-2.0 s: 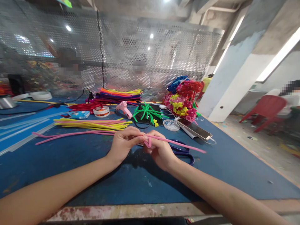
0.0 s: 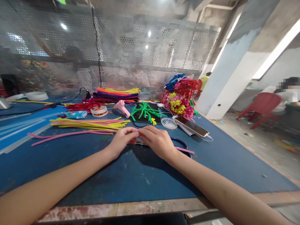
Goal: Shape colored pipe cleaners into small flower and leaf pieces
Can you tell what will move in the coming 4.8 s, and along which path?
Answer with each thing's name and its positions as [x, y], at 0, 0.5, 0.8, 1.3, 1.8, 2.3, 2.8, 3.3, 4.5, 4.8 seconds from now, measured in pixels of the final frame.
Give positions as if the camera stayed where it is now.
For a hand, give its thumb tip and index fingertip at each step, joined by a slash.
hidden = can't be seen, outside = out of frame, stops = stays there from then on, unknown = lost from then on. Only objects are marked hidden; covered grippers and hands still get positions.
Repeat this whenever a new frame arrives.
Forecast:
pink pipe cleaner: [140, 134] [139, 133] [140, 131] [155, 146] [141, 135] [159, 158] [147, 159] [138, 160] stops
left hand: [140, 133]/[139, 135] [140, 133]/[139, 136] [141, 132]/[139, 136] [142, 131]/[141, 134] [141, 131]/[139, 135] [142, 134]/[142, 136] [139, 129]/[138, 127] [142, 136]/[136, 133] [141, 135]/[138, 129] [142, 137]/[137, 130]
right hand: [141, 137]/[137, 133] [144, 136]/[137, 132] [143, 135]/[140, 134] [141, 133]/[142, 140] [141, 136]/[140, 136] [142, 133]/[146, 137] [145, 126]/[144, 137] [141, 134]/[141, 137] [140, 133]/[142, 137] [141, 135]/[143, 139]

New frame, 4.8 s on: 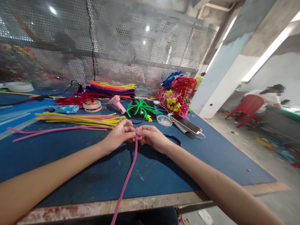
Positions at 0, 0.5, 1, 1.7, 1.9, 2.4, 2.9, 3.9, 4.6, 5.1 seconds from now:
pink pipe cleaner: [135, 156] [128, 153] [130, 153] [123, 147] [124, 145] [122, 143] [119, 144] [122, 148] [127, 157] [132, 124]
left hand: [138, 133]/[133, 126] [138, 133]/[130, 130] [139, 137]/[131, 130] [137, 130]/[135, 127] [137, 129]/[133, 124] [135, 128]/[128, 122] [132, 126]/[124, 123] [135, 130]/[126, 125] [133, 126]/[122, 121] [129, 121]/[117, 117]
right hand: [136, 131]/[138, 135] [138, 134]/[139, 135] [138, 134]/[138, 135] [137, 130]/[137, 128] [136, 131]/[138, 131] [139, 130]/[145, 124] [136, 131]/[135, 128] [138, 130]/[138, 130] [132, 142]/[129, 143] [136, 135]/[138, 145]

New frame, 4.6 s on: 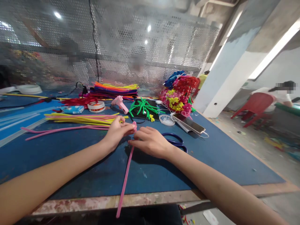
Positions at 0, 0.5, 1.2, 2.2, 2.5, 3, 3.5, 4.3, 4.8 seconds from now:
pink pipe cleaner: [130, 155] [135, 124] [134, 123] [136, 127] [143, 140] [135, 143] [138, 127] [138, 134] [137, 136]
left hand: [136, 126]/[125, 121] [132, 120]/[121, 117] [129, 119]/[118, 116] [134, 124]/[123, 120] [141, 132]/[129, 127] [143, 136]/[131, 130] [136, 127]/[124, 124] [140, 131]/[128, 127] [140, 132]/[128, 127]
right hand: [136, 141]/[132, 142] [139, 134]/[141, 144] [139, 133]/[142, 146] [140, 133]/[142, 146] [140, 128]/[142, 139] [144, 133]/[138, 132] [140, 133]/[139, 137] [137, 143]/[135, 124] [142, 131]/[139, 130]

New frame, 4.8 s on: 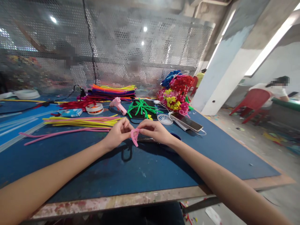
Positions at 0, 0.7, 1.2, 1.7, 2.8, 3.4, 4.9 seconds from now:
pink pipe cleaner: [135, 136] [144, 136] [140, 136] [138, 132] [140, 127] [138, 128] [134, 127]
left hand: [138, 132]/[126, 128] [143, 144]/[131, 137] [141, 141]/[131, 135] [140, 136]/[132, 130] [137, 127]/[128, 125] [135, 132]/[138, 129] [136, 126]/[137, 127]
right hand: [140, 131]/[137, 131] [153, 115]/[151, 116] [144, 128]/[140, 124] [140, 133]/[138, 133] [136, 131]/[138, 132] [138, 129]/[137, 134] [134, 132]/[136, 131]

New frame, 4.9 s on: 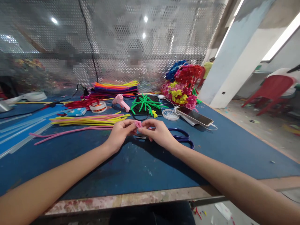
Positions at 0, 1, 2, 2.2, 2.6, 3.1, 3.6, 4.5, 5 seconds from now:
pink pipe cleaner: [138, 124] [139, 128] [135, 130] [147, 146] [142, 143] [147, 136] [151, 123] [134, 119] [145, 127]
blue-handled scissors: [177, 137] [177, 137] [177, 137] [177, 137] [177, 137] [177, 137] [177, 137] [177, 141] [162, 144]
left hand: [139, 123]/[141, 125] [138, 126]/[140, 127] [135, 127]/[129, 139] [128, 129]/[132, 122] [127, 131]/[125, 130] [152, 129]/[145, 135] [150, 132]/[150, 133] [133, 126]/[136, 127] [141, 133]/[142, 140]
right hand: [138, 130]/[140, 128] [140, 131]/[139, 134] [137, 136]/[143, 141] [134, 126]/[139, 126] [132, 128]/[136, 126] [151, 142]/[154, 145] [191, 122]/[191, 111] [169, 148]/[176, 143] [148, 143]/[159, 159]

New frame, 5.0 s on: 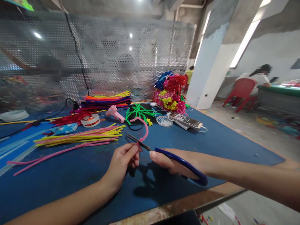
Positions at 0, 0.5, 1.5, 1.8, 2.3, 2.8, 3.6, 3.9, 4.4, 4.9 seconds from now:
pink pipe cleaner: [142, 137] [141, 146] [141, 144] [140, 147] [143, 135] [160, 106] [147, 125] [151, 123] [151, 123] hidden
blue-handled scissors: [162, 154] [163, 146] [165, 154] stops
left hand: [140, 145]/[141, 152] [142, 146]/[144, 151] [141, 143]/[142, 148] [139, 148]/[138, 151] [119, 126]/[146, 127] [116, 126]/[134, 118] [131, 136]/[132, 132] [134, 141]/[133, 142] stops
right hand: [148, 156]/[161, 170] [148, 151]/[170, 162] [143, 143]/[142, 147] [145, 150]/[143, 152] [145, 136]/[145, 137] [159, 109]/[159, 112] [144, 122]/[146, 122] [139, 134]/[136, 134] unknown

